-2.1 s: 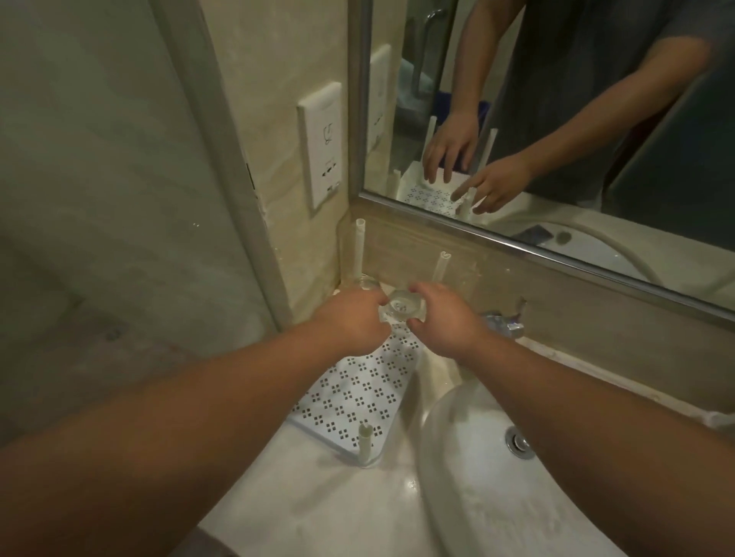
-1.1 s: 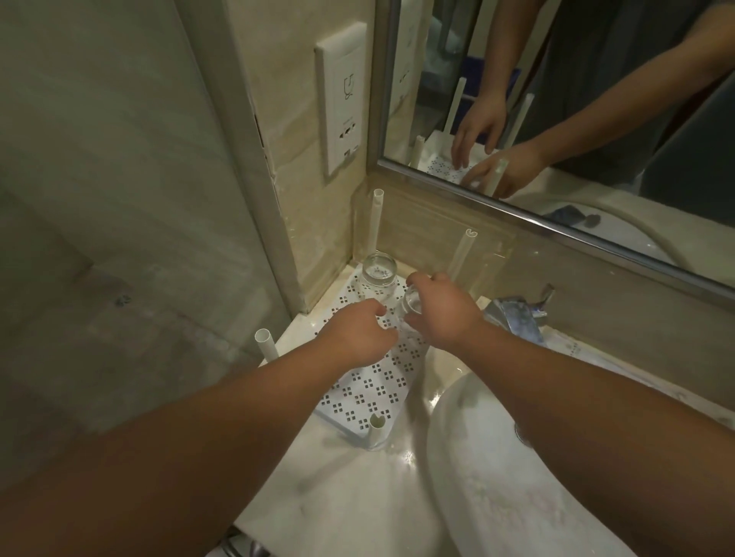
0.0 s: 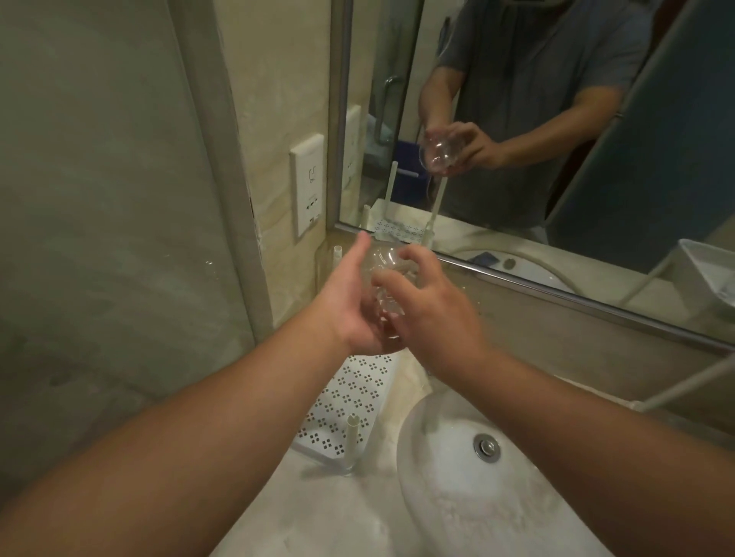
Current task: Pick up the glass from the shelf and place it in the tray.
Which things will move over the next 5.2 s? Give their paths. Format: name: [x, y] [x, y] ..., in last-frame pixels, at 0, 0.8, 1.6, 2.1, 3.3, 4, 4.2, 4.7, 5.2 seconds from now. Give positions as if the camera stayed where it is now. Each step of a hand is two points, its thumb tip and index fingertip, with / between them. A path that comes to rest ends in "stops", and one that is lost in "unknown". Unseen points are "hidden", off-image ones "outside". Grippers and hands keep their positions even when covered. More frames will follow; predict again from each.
clear drinking glass: [388, 287] [444, 288] [645, 339] outside outside outside outside outside outside
left hand: [379, 229]/[421, 292] [478, 305]/[458, 264] outside/[702, 311] outside outside outside outside outside outside
right hand: [389, 320]/[379, 287] [430, 313]/[475, 242] [697, 349]/outside outside outside outside outside outside outside

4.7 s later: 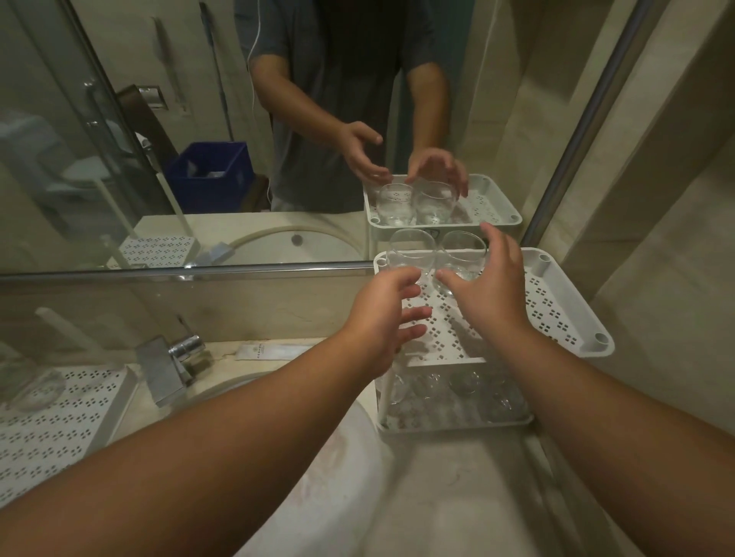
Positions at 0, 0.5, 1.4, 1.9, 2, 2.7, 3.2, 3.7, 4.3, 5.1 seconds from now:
clear drinking glass: [32, 385] [32, 385] [32, 385] [32, 385] [29, 379] [26, 382] outside outside outside outside
left hand: [417, 274]/[420, 274] [283, 272]/[291, 260] outside outside outside outside outside outside outside outside
right hand: [439, 268]/[483, 222] [295, 254]/[308, 212] outside outside outside outside outside outside outside outside

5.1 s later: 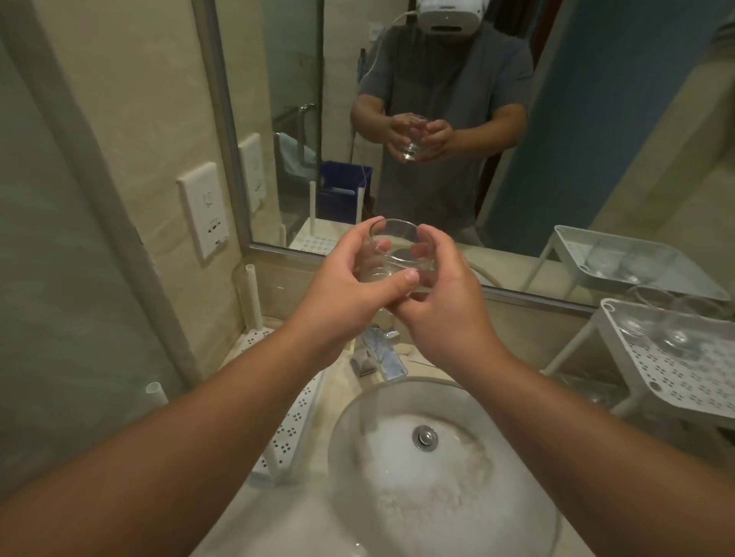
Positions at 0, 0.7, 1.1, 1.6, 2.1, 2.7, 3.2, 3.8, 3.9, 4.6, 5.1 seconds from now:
clear drinking glass: [396, 258] [622, 320] [723, 337] outside outside outside outside stops
left hand: [412, 279]/[388, 222] [705, 348]/[640, 281] outside outside outside outside outside [714, 524]/[700, 487] [717, 522]/[701, 486] [707, 491]/[681, 458] [693, 488]/[670, 457]
right hand: [376, 292]/[415, 223] [620, 348]/[669, 288] [729, 363]/outside outside [733, 385]/outside outside outside [698, 522]/[716, 487] [700, 520]/[715, 482] [687, 473]/[704, 436] [676, 475]/[692, 440]

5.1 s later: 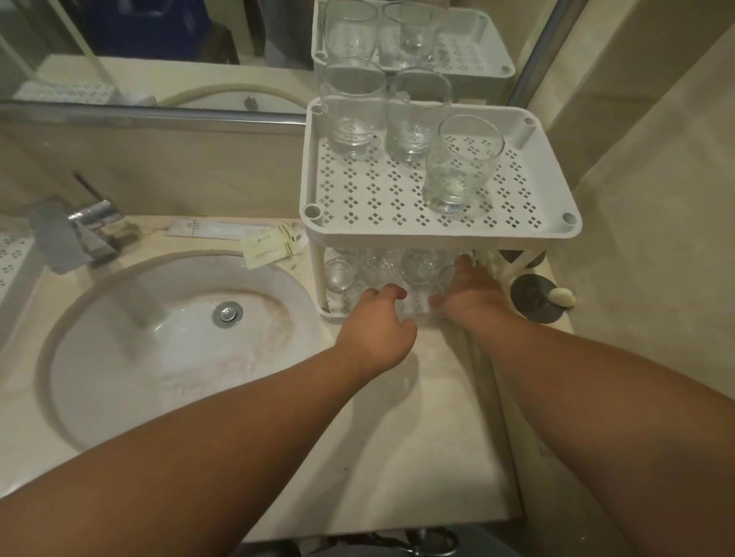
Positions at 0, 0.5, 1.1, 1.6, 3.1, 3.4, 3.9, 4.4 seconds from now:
clear drinking glass: [456, 281] [459, 278] [418, 295] [386, 225] [359, 165] stops
left hand: [406, 316]/[402, 287] [402, 312]/[403, 282] [402, 317]/[415, 260] [366, 272]/[394, 190] [293, 202]/[307, 136] [300, 274]/[326, 237] [361, 337]/[378, 306] [358, 321]/[367, 293]
right hand: [431, 300]/[460, 261] [441, 292]/[467, 247] [411, 310]/[451, 260] [368, 258]/[423, 172] [326, 138]/[358, 60] [363, 189]/[371, 178] [418, 300]/[430, 283] [413, 285]/[428, 265]

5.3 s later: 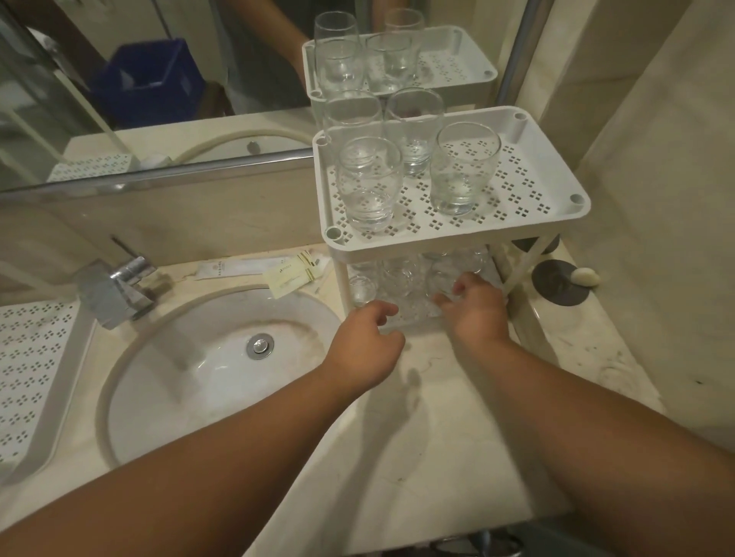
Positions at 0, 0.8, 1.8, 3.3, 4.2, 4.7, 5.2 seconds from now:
clear drinking glass: [448, 283] [458, 309] [561, 139] [530, 164] stops
left hand: [393, 330]/[398, 307] [440, 300]/[460, 295] [493, 177]/[487, 115] [393, 265]/[411, 230] [311, 342]/[317, 306] [333, 321]/[332, 268] [328, 302]/[349, 268]
right hand: [434, 292]/[455, 296] [438, 339]/[478, 277] [525, 153]/[591, 70] [449, 224]/[484, 182] [366, 338]/[366, 295] [367, 306]/[366, 272] [366, 301]/[363, 273]

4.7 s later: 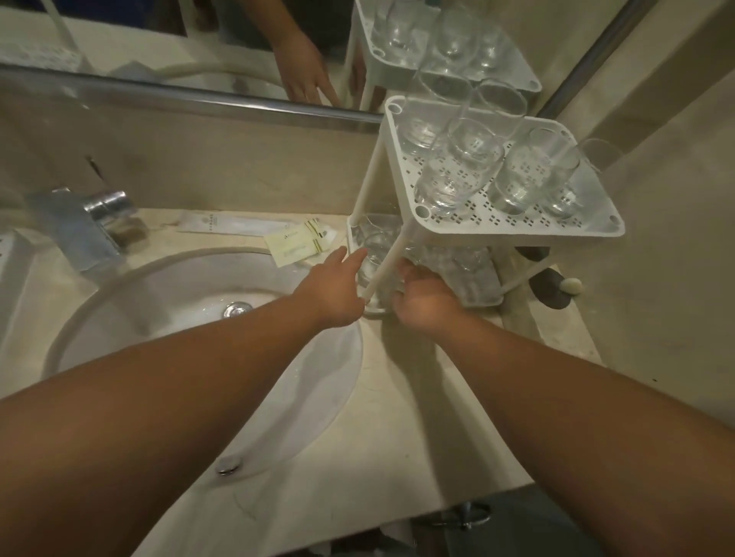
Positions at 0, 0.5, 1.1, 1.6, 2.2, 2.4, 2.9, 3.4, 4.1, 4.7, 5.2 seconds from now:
clear drinking glass: [374, 258] [377, 264] [382, 284] [384, 293] [395, 284] [396, 282] [391, 282] [392, 283] stops
clear drinking glass: [415, 262] [415, 262] [415, 262] [415, 262] [426, 266] [425, 265] [427, 268] [432, 279] stops
left hand: [360, 300]/[362, 244] [354, 279]/[375, 247] [360, 287]/[385, 271] [376, 295]/[390, 270] [396, 274]/[390, 272] [394, 282]/[392, 275] [391, 286]/[371, 268] [390, 286]/[372, 269] [392, 289]/[380, 272] [389, 299]/[377, 273] [391, 302]/[374, 273]
right hand: [395, 289]/[393, 254] [391, 283]/[388, 254] [396, 301]/[393, 278] [394, 310]/[395, 285] [422, 272]/[429, 234] [416, 272]/[424, 232] [418, 276]/[435, 239] [424, 292]/[444, 255] [451, 258]/[462, 246] [470, 263]/[471, 249] [469, 288]/[468, 269]

